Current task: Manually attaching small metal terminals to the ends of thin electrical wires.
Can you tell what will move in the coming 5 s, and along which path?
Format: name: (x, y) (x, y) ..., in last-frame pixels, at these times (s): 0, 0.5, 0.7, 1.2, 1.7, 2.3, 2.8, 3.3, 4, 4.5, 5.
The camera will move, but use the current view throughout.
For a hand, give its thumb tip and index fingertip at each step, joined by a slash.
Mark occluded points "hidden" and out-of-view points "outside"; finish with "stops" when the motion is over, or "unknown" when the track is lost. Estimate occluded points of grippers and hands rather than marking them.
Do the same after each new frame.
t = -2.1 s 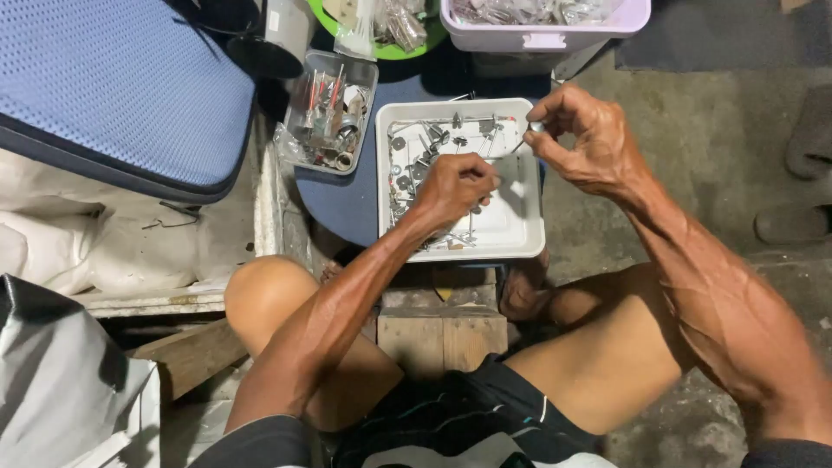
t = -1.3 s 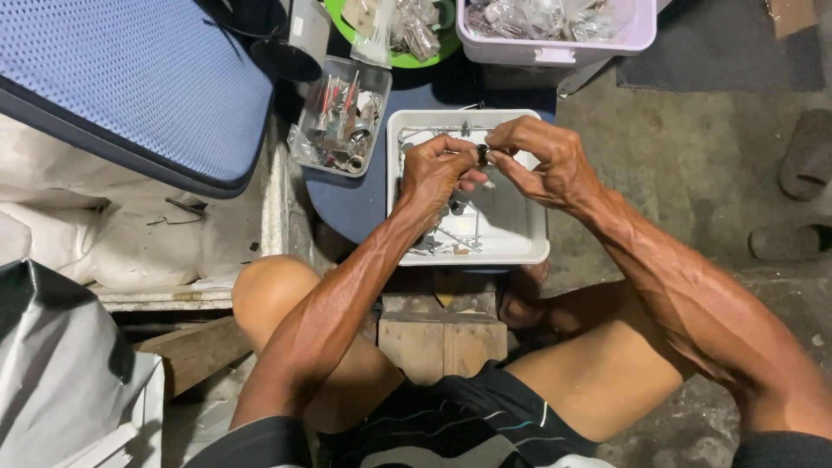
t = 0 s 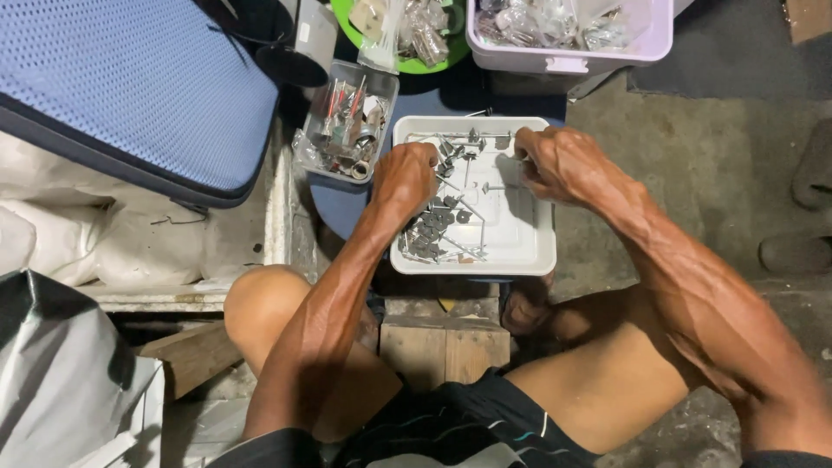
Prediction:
silver roofing nail: (498, 189) (503, 186) (502, 186) (498, 184) (482, 181) (482, 180) hidden hidden hidden hidden hidden
silver roofing nail: hidden hidden hidden hidden hidden hidden hidden (494, 184) (510, 163) (493, 167) (483, 165)
left hand: (429, 177)/(437, 177) (436, 179)/(430, 188) (427, 190)/(423, 185) (445, 197)/(445, 194) (462, 176)/(468, 168) (469, 172)/(470, 164) (454, 167)/(460, 164) (449, 207)/(446, 205) (457, 206)/(458, 206) (472, 183)/(477, 175) (474, 169)/(479, 162)
right hand: (530, 179)/(529, 162) (513, 181)/(514, 176) (513, 181)/(512, 176) (512, 184)/(508, 178) (500, 194)/(498, 191) (498, 192)/(494, 189) (502, 160)/(497, 138) (503, 189)/(499, 185) (515, 168)/(508, 154) (493, 168)/(495, 154) (489, 169)/(486, 155)

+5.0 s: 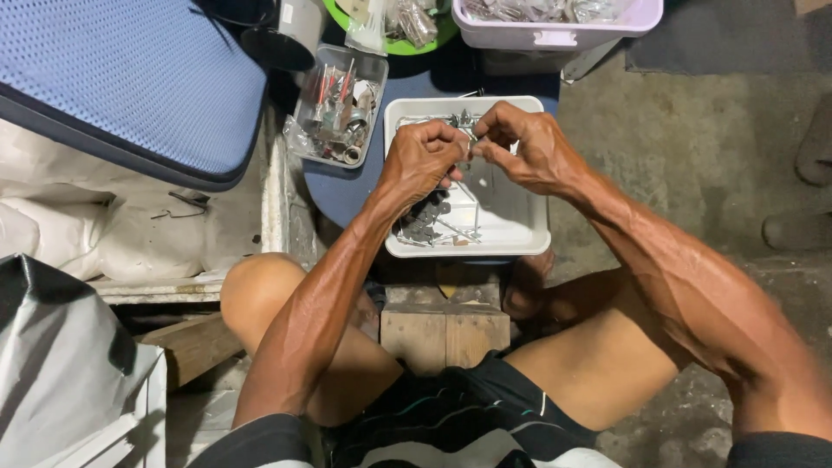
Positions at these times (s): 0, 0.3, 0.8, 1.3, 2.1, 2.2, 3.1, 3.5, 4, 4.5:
silver roofing nail: hidden hidden hidden hidden hidden hidden (465, 172) (464, 150) (477, 153) (461, 167)
left hand: (463, 149)/(468, 142) (417, 174)/(422, 183) (418, 181)/(416, 183) (441, 155)/(444, 159) (462, 158)/(465, 153) (460, 160)/(461, 158) (434, 191)/(429, 189) (458, 149)/(455, 155) (429, 198)/(432, 192) (442, 169)/(444, 158)
right hand: (478, 148)/(474, 134) (510, 155)/(507, 141) (517, 151)/(515, 145) (481, 181)/(483, 179) (473, 169)/(467, 151) (475, 169)/(474, 158) (475, 180)/(467, 169) (462, 155)/(460, 140) (477, 154)/(474, 144) (475, 175)/(471, 170)

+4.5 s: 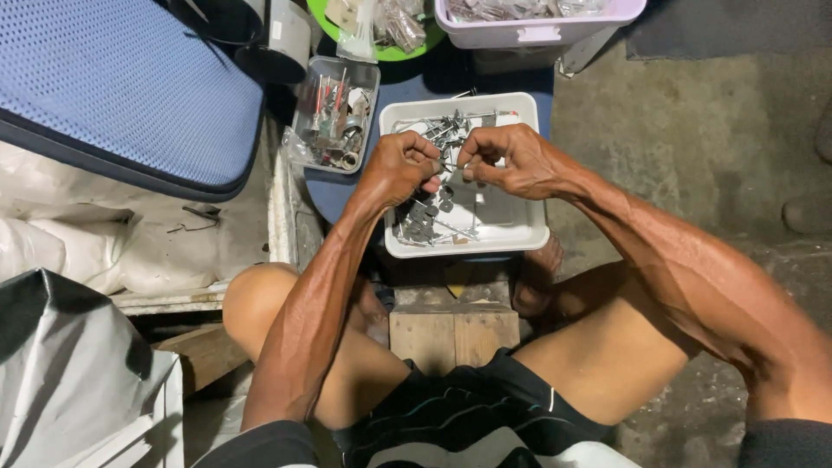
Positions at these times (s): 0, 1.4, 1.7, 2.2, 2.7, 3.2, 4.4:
silver roofing nail: (454, 165) (453, 102) (453, 102) (453, 102) (453, 102) (453, 102) (454, 112)
silver roofing nail: hidden hidden hidden (461, 162) (460, 147) (455, 142) hidden
left hand: (437, 168)/(438, 157) (443, 202)/(443, 200) (451, 200)/(441, 196) (445, 174)/(450, 171) (445, 166)/(449, 162) (442, 153)/(447, 148) (418, 147)/(424, 151)
right hand: (466, 172)/(463, 167) (469, 179)/(463, 170) (476, 183)/(475, 179) (476, 148)/(455, 109) (463, 148)/(453, 136) (466, 141)/(455, 132) (466, 113)/(457, 111)

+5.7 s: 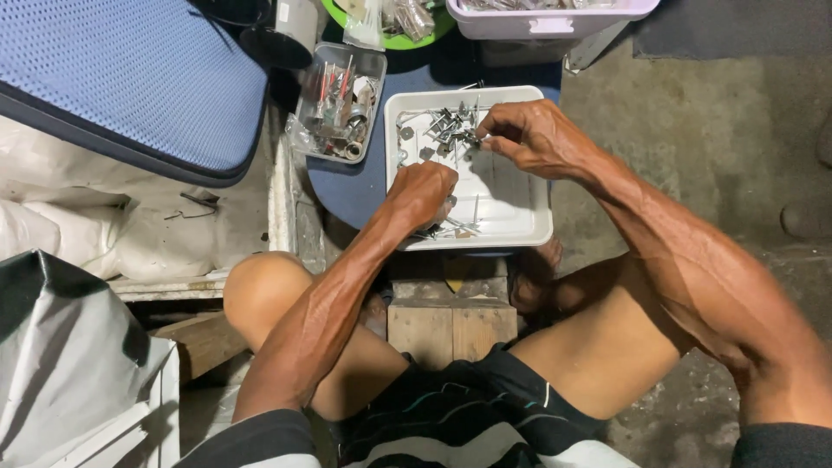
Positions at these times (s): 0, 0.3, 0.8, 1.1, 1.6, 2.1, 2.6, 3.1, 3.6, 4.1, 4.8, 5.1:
silver roofing nail: (478, 143) (473, 150) (468, 155) (468, 153) (465, 154) hidden hidden hidden hidden hidden hidden hidden
silver roofing nail: hidden hidden hidden hidden hidden hidden hidden (470, 187) (472, 189) (462, 183) (459, 171) (457, 167)
left hand: (441, 208)/(440, 205) (454, 166)/(452, 164) (446, 153)/(446, 148) (452, 159)/(450, 158) (461, 155)/(462, 151) (423, 216)/(433, 209) (425, 207)/(430, 206) (431, 206)/(431, 203) (435, 184)/(436, 184) (443, 180)/(446, 171) (448, 176)/(453, 168) (454, 169)/(458, 162)
right hand: (485, 146)/(484, 142) (487, 152)/(480, 146) (483, 160)/(475, 154) (479, 154)/(474, 150) (471, 159)/(461, 137) (482, 201)/(468, 194) (494, 203)/(483, 201) (490, 194)/(490, 195) (483, 196)/(486, 196) (476, 192)/(479, 194) (470, 179)/(469, 172) (469, 171)/(468, 164)

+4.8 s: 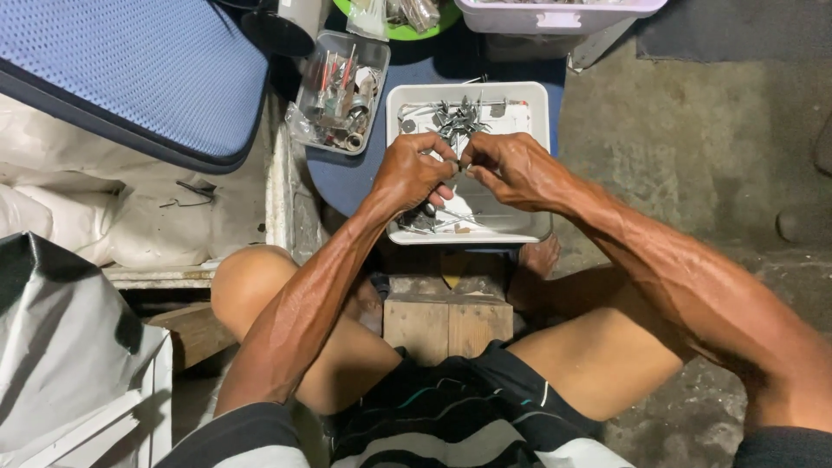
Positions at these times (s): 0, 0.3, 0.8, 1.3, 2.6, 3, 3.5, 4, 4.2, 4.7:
silver roofing nail: hidden hidden hidden hidden (448, 142) (446, 144) (443, 142) (434, 152) (433, 153) (439, 136)
left hand: (450, 170)/(456, 162) (457, 162)/(461, 155) (411, 203)/(415, 200) (407, 170)/(408, 173) (427, 153)/(428, 152) (422, 152)/(426, 149) (421, 147)/(427, 145) (423, 144)/(427, 141) (426, 141)/(427, 141) (437, 144)/(440, 136)
right hand: (473, 173)/(471, 167) (471, 166)/(470, 158) (465, 210)/(455, 204) (466, 187)/(464, 183) (450, 143)/(451, 140) (447, 147)/(446, 140) (446, 145)/(443, 139) (441, 150)/(437, 145) (440, 162)/(434, 151) (444, 143)/(442, 130)

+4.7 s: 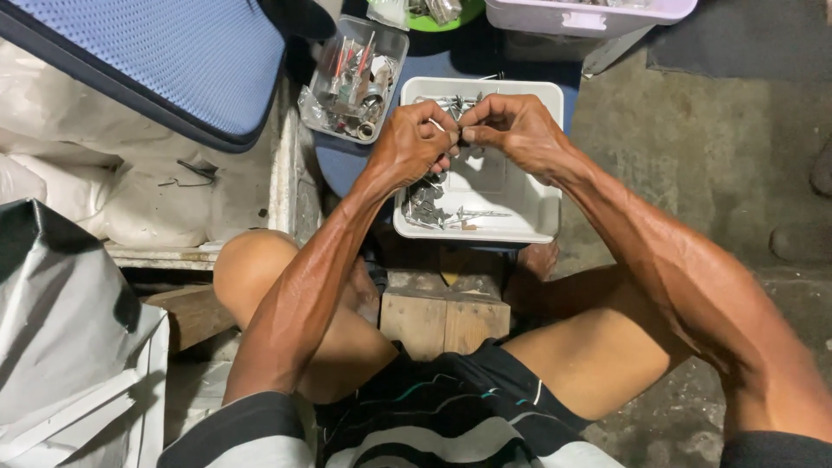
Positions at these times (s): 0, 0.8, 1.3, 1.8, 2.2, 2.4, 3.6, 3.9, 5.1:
silver roofing nail: hidden hidden hidden (465, 136) (477, 128) (493, 119) (478, 142) (483, 138) (488, 142)
left hand: (452, 139)/(456, 131) (466, 129)/(463, 134) (397, 141)/(413, 160) (462, 129)/(458, 130) (454, 139)/(457, 135) (433, 172)/(430, 179) (458, 142)/(465, 136) (456, 150)/(464, 144) (420, 173)/(424, 184)
right hand: (460, 138)/(459, 126) (469, 137)/(470, 109) (482, 140)/(481, 123) (471, 143)/(466, 122) (476, 136)/(473, 119) (484, 129)/(489, 116) (491, 158)/(484, 138) (488, 152)/(492, 139) (490, 142)/(487, 136)

